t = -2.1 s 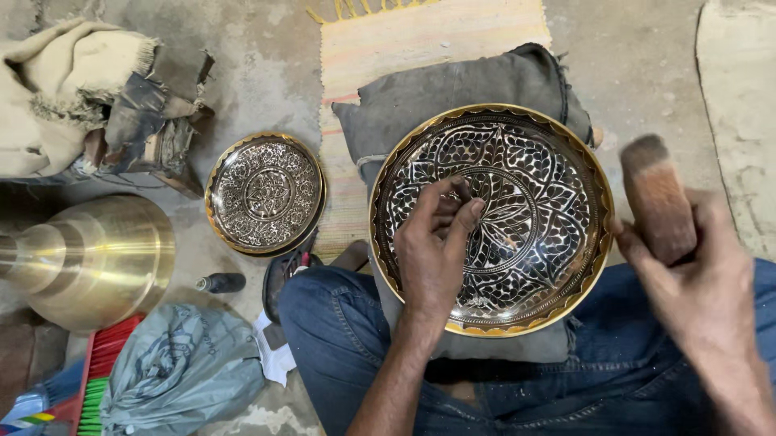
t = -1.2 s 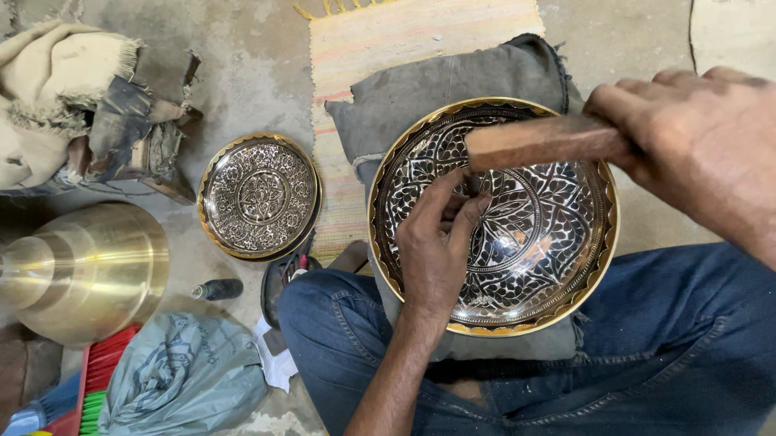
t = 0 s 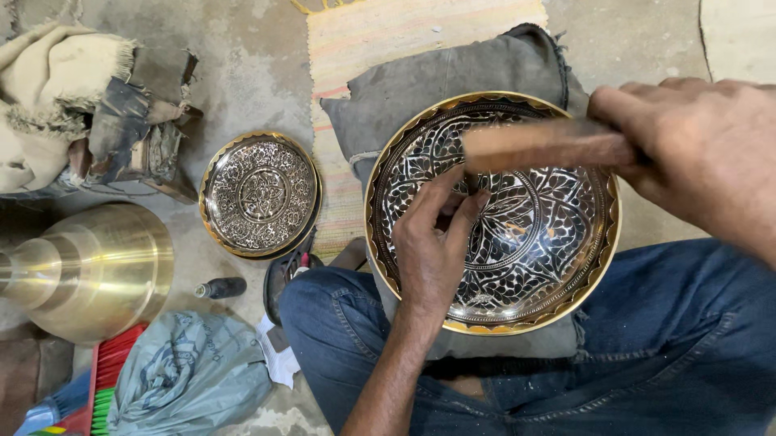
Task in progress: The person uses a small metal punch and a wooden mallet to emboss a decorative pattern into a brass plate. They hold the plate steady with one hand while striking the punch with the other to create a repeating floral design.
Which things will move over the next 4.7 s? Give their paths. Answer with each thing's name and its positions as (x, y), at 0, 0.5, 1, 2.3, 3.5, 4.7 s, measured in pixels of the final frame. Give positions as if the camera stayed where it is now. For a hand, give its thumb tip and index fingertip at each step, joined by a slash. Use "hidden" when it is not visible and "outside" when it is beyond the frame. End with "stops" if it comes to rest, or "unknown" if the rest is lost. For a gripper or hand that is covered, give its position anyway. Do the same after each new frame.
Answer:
wooden stick mallet: (582, 143) (584, 124) (579, 166) (579, 161) (549, 154) (554, 156)
small metal punch: (470, 183) (471, 182) (473, 191) (460, 204) stops
left hand: (479, 199)/(464, 169) (479, 201)/(468, 170) (479, 205)/(468, 171) (465, 217)/(452, 190) stops
right hand: (600, 164)/(613, 125) (597, 169)/(609, 131) (597, 188)/(614, 147) (603, 192)/(610, 149) (575, 170)/(579, 127) (591, 171)/(578, 127)

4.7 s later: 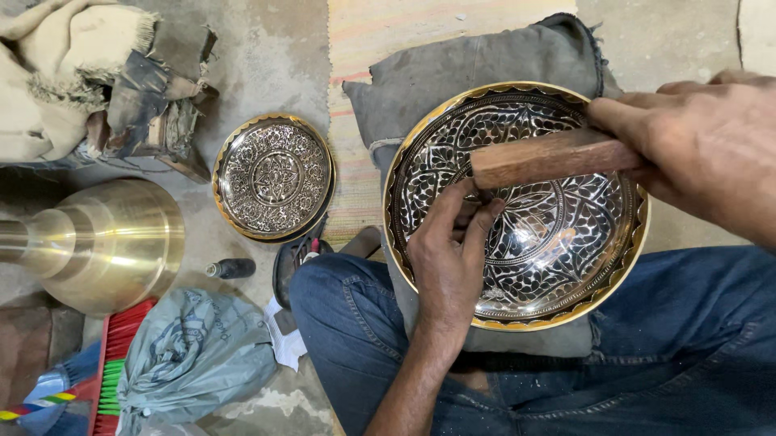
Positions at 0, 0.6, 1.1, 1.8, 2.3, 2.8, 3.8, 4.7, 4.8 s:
wooden stick mallet: (582, 154) (582, 159) (585, 158) (586, 149) (583, 174) (584, 171) (588, 183) (584, 163) (583, 163)
right hand: (620, 171)/(610, 125) (620, 172)/(618, 125) (618, 181)/(623, 142) (608, 180)/(623, 145) (615, 195)/(621, 150) (617, 197)/(626, 156) (614, 207)/(622, 169) (624, 191)/(618, 140) (622, 193)/(619, 143)

